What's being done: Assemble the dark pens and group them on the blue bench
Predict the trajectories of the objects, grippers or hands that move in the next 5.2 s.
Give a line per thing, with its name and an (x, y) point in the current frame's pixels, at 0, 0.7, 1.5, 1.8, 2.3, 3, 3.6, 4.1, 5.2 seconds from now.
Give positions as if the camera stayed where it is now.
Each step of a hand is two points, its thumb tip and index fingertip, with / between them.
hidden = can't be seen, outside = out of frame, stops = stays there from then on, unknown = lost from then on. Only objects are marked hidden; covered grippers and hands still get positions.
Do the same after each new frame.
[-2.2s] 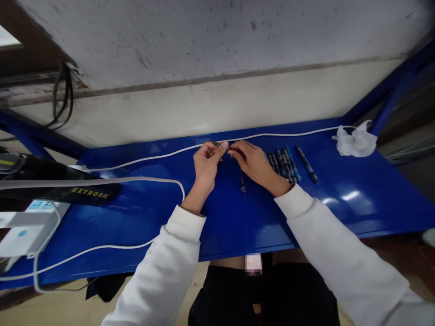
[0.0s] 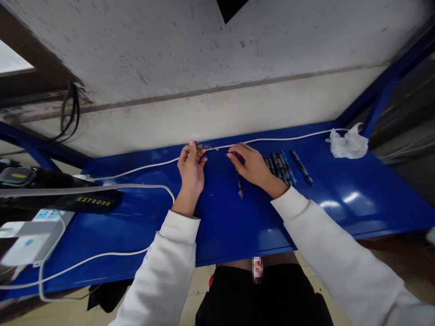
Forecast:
dark pen with clear barrel: (204, 148) (204, 147) (201, 145) (202, 147) (203, 148) (198, 146) (205, 148) (215, 152) (218, 153)
left hand: (193, 140)/(196, 147) (197, 138)/(201, 145) (207, 141)/(201, 143) (214, 146)/(204, 143) (215, 145)/(209, 146) (199, 142)/(195, 145) (210, 144)/(205, 145) (227, 152)/(219, 149) (230, 153)/(225, 152)
right hand: (229, 155)/(229, 158) (229, 154)/(229, 157) (229, 155)/(229, 157) (229, 155)/(229, 158) (228, 156)/(229, 158) (231, 150)/(233, 150) (227, 154)/(225, 153) (226, 158)/(228, 159) (226, 158)/(231, 158)

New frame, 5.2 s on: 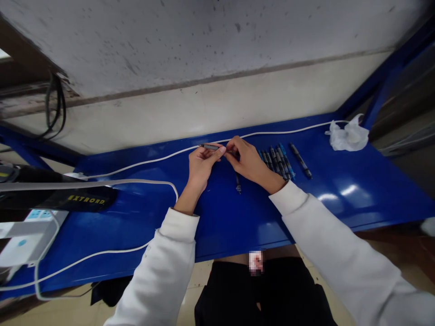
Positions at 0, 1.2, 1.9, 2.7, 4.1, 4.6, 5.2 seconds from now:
left hand: (227, 147)/(222, 146) (223, 146)/(220, 143) (222, 145)/(219, 143) (222, 144)/(219, 144) (210, 138)/(213, 140) (209, 137)/(212, 142) (207, 138)/(211, 144)
right hand: (224, 153)/(228, 153) (225, 151)/(223, 149) (225, 151)/(222, 148) (224, 151)/(223, 151) (229, 139)/(234, 146) (231, 139)/(235, 155) (230, 134)/(238, 154)

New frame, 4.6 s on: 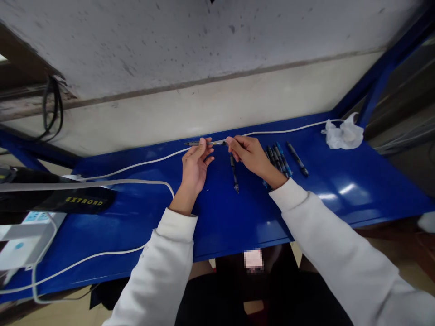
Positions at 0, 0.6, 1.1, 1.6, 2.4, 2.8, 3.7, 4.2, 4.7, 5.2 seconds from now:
dark pen with clear barrel: (207, 143) (207, 141) (223, 140) (257, 143) (263, 146) (313, 147) (298, 164) (296, 161) (296, 161) (291, 162)
dark pen with clear barrel: (235, 174) (235, 174) (235, 174) (226, 166) (224, 158) (218, 157) (230, 166) (233, 165) (232, 166) (236, 168)
dark pen with grey band: (298, 159) (298, 159) (298, 159) (298, 159) (298, 159) (298, 159) (298, 159) (298, 159) (298, 159) (287, 165)
left hand: (205, 137)/(209, 142) (204, 137)/(208, 144) (231, 152)/(228, 141) (229, 167)/(235, 164) (227, 159)/(229, 155) (223, 146)/(225, 145) (228, 151)/(227, 150) (226, 151)/(224, 151) (227, 153)/(224, 153) (228, 154)/(227, 154)
right hand: (227, 138)/(232, 154) (226, 134)/(234, 153) (242, 123)/(240, 132) (268, 116)/(271, 130) (271, 114)/(279, 134) (337, 130)/(318, 144) (294, 166)/(287, 162) (315, 157)/(305, 160) (303, 162)/(297, 155) (294, 165)/(291, 156)

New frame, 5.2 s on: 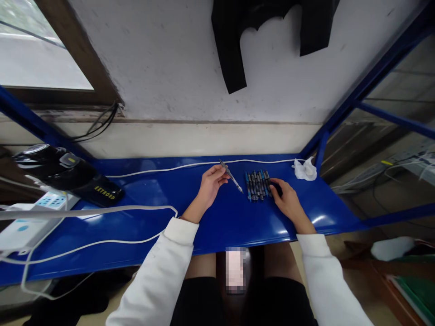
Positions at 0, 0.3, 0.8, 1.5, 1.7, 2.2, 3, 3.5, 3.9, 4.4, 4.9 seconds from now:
dark pen with clear barrel: (232, 177) (232, 178) (234, 178) (219, 165) (221, 164) (220, 165) (216, 165) (216, 165) stops
left hand: (227, 169)/(225, 170) (227, 169)/(225, 170) (228, 169)/(225, 171) (216, 159)/(218, 158) (217, 159)/(219, 159) (216, 159)/(216, 161) (220, 161)/(218, 165) (221, 162)/(219, 165) (224, 164)/(220, 165) (224, 165)/(221, 161) (224, 166)/(220, 167)
right hand: (271, 186)/(270, 180) (275, 185)/(270, 181) (276, 182)/(272, 179) (225, 168)/(224, 168) (225, 168)/(224, 169) (224, 168)/(222, 171) (224, 171)/(223, 173) (223, 171)/(224, 175) (224, 171)/(225, 171) stops

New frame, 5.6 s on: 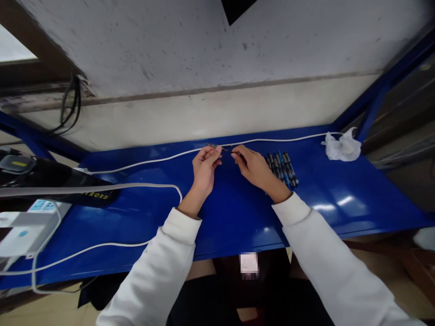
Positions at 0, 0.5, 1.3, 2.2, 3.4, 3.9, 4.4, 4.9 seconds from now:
dark pen with clear barrel: (216, 147) (203, 144) (211, 146) (205, 144) (205, 142) (217, 146) (223, 149) (223, 149)
left hand: (222, 146)/(215, 152) (201, 141)/(198, 147) (218, 146)/(214, 148) (202, 140)/(200, 144) (208, 142)/(206, 140) (222, 147)/(220, 144) (230, 151)/(226, 153) (230, 151)/(227, 151)

